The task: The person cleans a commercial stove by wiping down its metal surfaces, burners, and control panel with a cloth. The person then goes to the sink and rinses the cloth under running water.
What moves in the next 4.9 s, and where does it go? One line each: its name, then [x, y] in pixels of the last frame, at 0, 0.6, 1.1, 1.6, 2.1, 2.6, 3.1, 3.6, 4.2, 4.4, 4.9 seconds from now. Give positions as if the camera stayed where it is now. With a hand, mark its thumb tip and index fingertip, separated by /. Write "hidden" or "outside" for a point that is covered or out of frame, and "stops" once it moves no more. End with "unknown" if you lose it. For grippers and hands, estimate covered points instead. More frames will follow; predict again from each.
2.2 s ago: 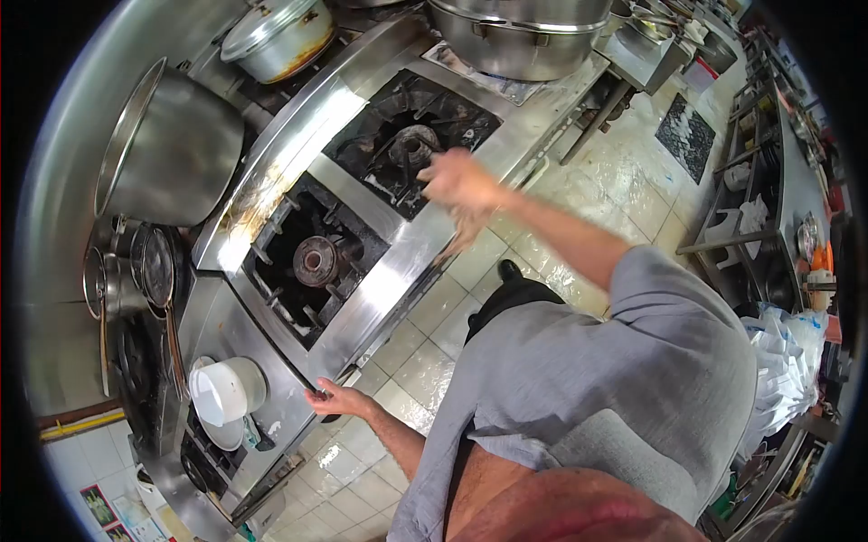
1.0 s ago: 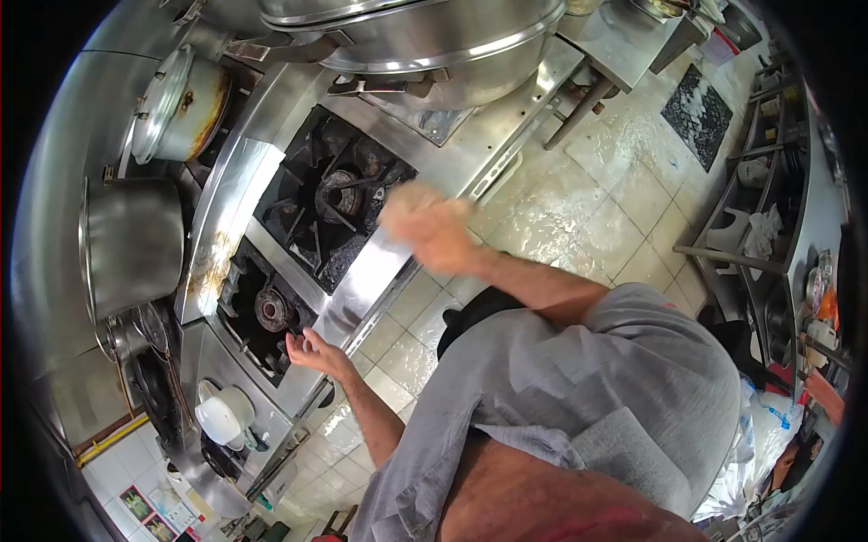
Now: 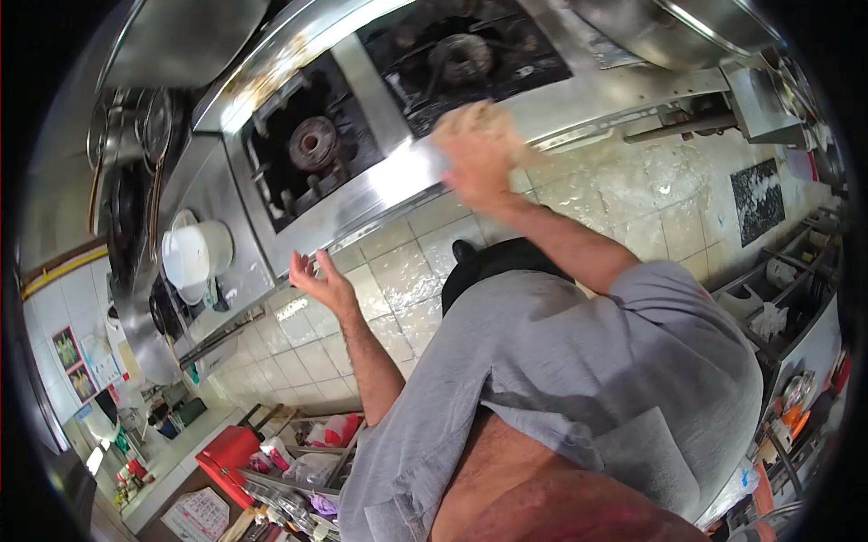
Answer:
beige cleaning cloth: [481, 131] [289, 234] [361, 143] [352, 109] [400, 165] [323, 207] [234, 168] [402, 174] outside outside [566, 68]
left hand: [320, 253]/[295, 252] [273, 303]/[259, 305] [297, 290]/[283, 294] [296, 303]/[283, 306] [283, 315]/[270, 317] [275, 281]/[259, 281] [309, 355]/[299, 358] [258, 266]/[248, 268] [289, 212]/[275, 228] [287, 215]/[276, 232] [290, 225]/[279, 234]
right hand: [449, 176]/[447, 142] [278, 224]/[260, 212] [360, 135]/[347, 121] [339, 111]/[346, 95] [396, 183]/[392, 154] [329, 245]/[310, 228] [221, 179]/[222, 161] [409, 195]/[388, 184] outside outside [559, 77]/[557, 76]

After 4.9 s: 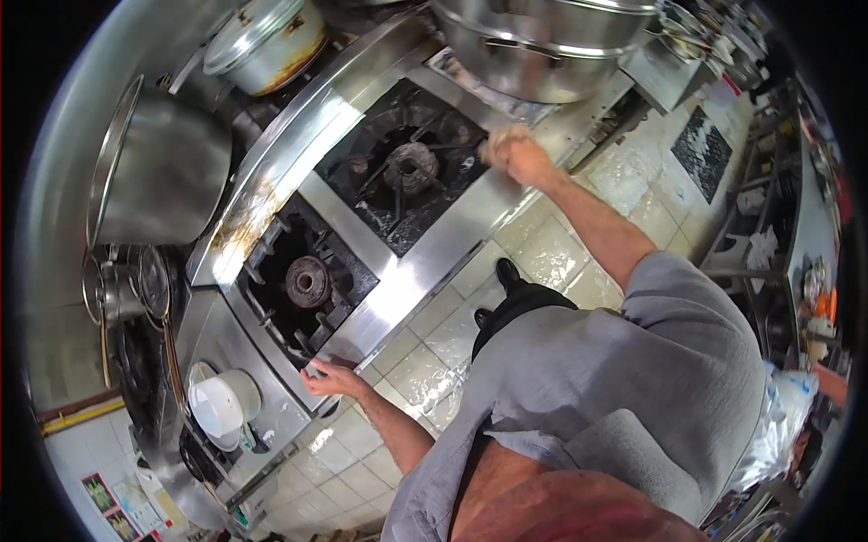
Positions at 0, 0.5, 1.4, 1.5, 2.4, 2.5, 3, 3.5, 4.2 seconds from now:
beige cleaning cloth: [499, 146] [543, 150] [484, 198] [440, 237] [575, 127] [600, 104] [609, 115] [539, 177] [557, 168]
left hand: [313, 361]/[304, 371] [362, 305]/[337, 316] [365, 354]/[341, 362] [350, 376]/[327, 384] [483, 232]/[461, 211] [506, 215]/[487, 190] [533, 199]/[517, 166] stops
right hand: [496, 157]/[495, 157] [535, 174]/[527, 156] [483, 232]/[477, 209] [443, 275]/[432, 256] [576, 126]/[600, 122] [606, 101]/[622, 102] [612, 114]/[607, 110] [530, 179]/[546, 163] [554, 169]/[561, 159]

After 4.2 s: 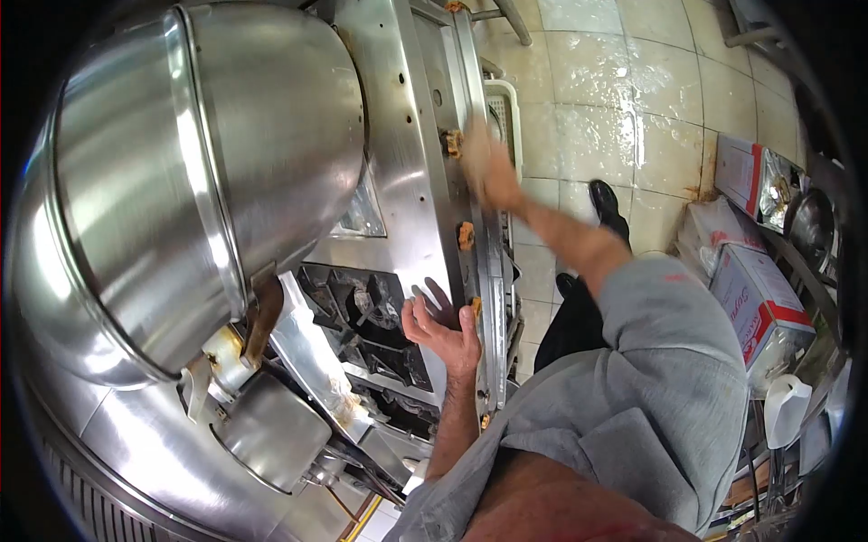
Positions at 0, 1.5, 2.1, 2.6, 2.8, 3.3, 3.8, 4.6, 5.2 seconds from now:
beige cleaning cloth: [477, 156] [397, 257] [470, 451] [486, 206] [489, 281] [480, 281] [487, 382] [499, 384] [497, 329]
left hand: [466, 307]/[416, 298] [473, 430]/[447, 423] [464, 493]/[444, 487] [485, 403]/[451, 404] [484, 399]/[451, 399] unknown
right hand: [474, 165]/[471, 138] [392, 260]/[380, 229] [474, 464]/[463, 462] [495, 209]/[485, 190] [484, 310]/[482, 291] [483, 285]/[476, 272] [484, 388]/[481, 380] [498, 397]/[494, 386] [496, 323]/[495, 297]

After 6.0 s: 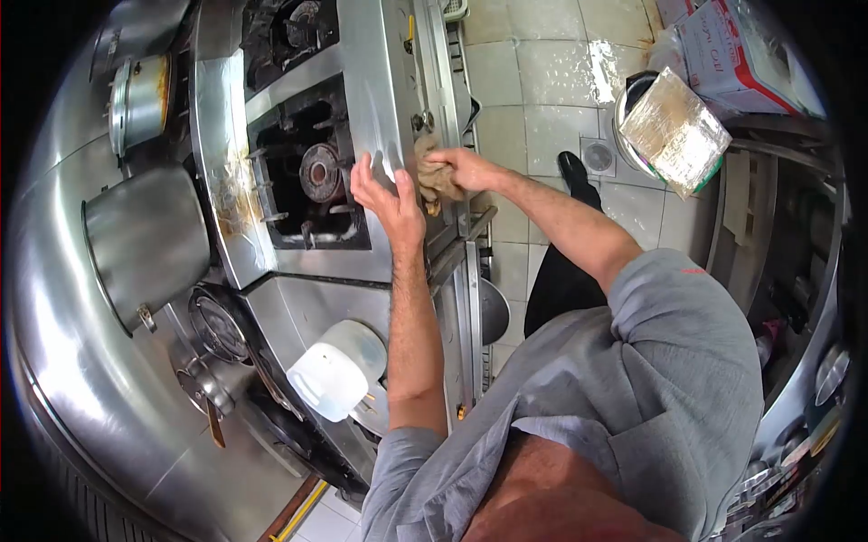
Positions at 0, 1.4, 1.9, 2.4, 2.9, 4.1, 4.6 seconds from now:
beige cleaning cloth: [434, 178] [383, 267] outside [334, 77] [287, 92] [367, 261] [281, 276]
left hand: [401, 172]/[365, 156] [409, 349]/[385, 339] [378, 277]/[361, 291] [339, 234]/[325, 255] [360, 282]/[348, 300] [376, 329]/[363, 350] [423, 380]/[410, 391]
right hand: [442, 175]/[425, 161] [409, 314]/[388, 298] outside [340, 93]/[331, 89] [288, 89]/[280, 89] [377, 262]/[367, 269] [270, 275]/[260, 273]

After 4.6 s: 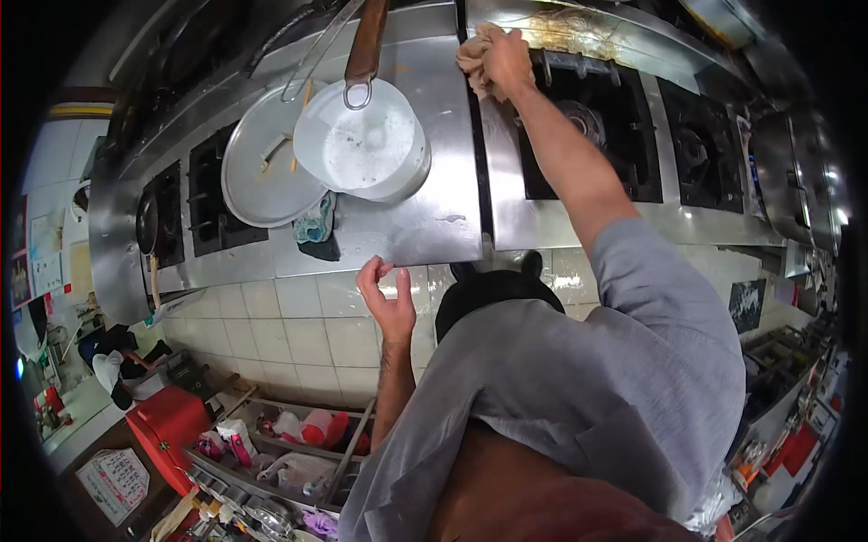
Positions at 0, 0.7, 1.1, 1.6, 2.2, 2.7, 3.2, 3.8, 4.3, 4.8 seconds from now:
beige cleaning cloth: [481, 61] [699, 221] [467, 213] [474, 106] [351, 66] [485, 164] [425, 235] [148, 323] [98, 233] [110, 243]
left hand: [403, 274]/[378, 259] [432, 272]/[410, 258] [424, 338]/[396, 331] [354, 397]/[337, 395] [342, 356]/[322, 349] [364, 359]/[344, 356] [316, 375]/[305, 367] [209, 375]/[202, 371] [185, 386]/[184, 388] [94, 291]/[92, 287]
right hand: [488, 49]/[489, 34] [698, 229]/[707, 218] [450, 237]/[446, 232] [442, 113]/[436, 96] [347, 76]/[339, 65] [453, 183]/[446, 162] [424, 240]/[417, 218] [143, 321]/[138, 308] [95, 238]/[100, 224] [106, 241]/[106, 236]

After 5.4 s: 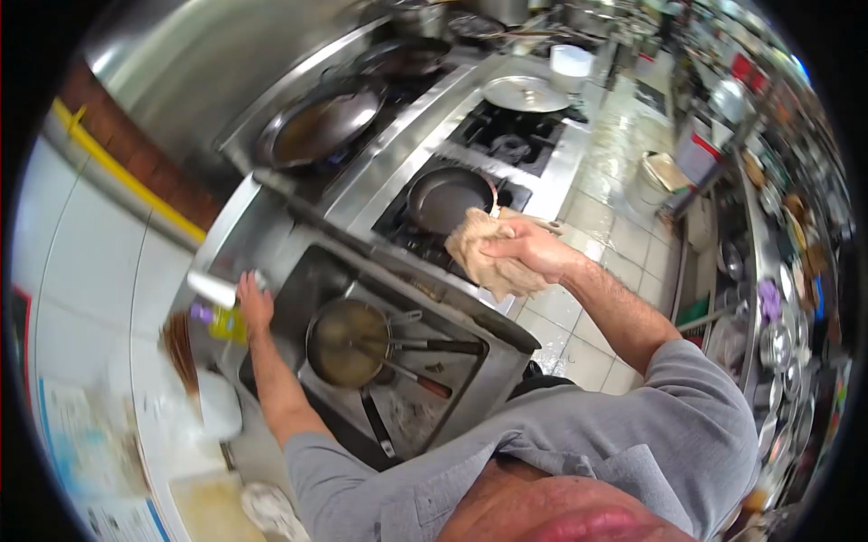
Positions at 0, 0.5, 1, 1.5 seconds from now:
beige cleaning cloth: [491, 253] [327, 346] [293, 321] [313, 321]
white faucet handle: [258, 280] [258, 280] [254, 294] [249, 309]
left hand: [267, 291]/[251, 271] [270, 286]/[257, 276] [295, 317]/[304, 310] [295, 311]/[290, 307]
right hand: [482, 248]/[470, 251] [306, 337]/[307, 336] [280, 317]/[283, 318] [320, 295]/[323, 307]

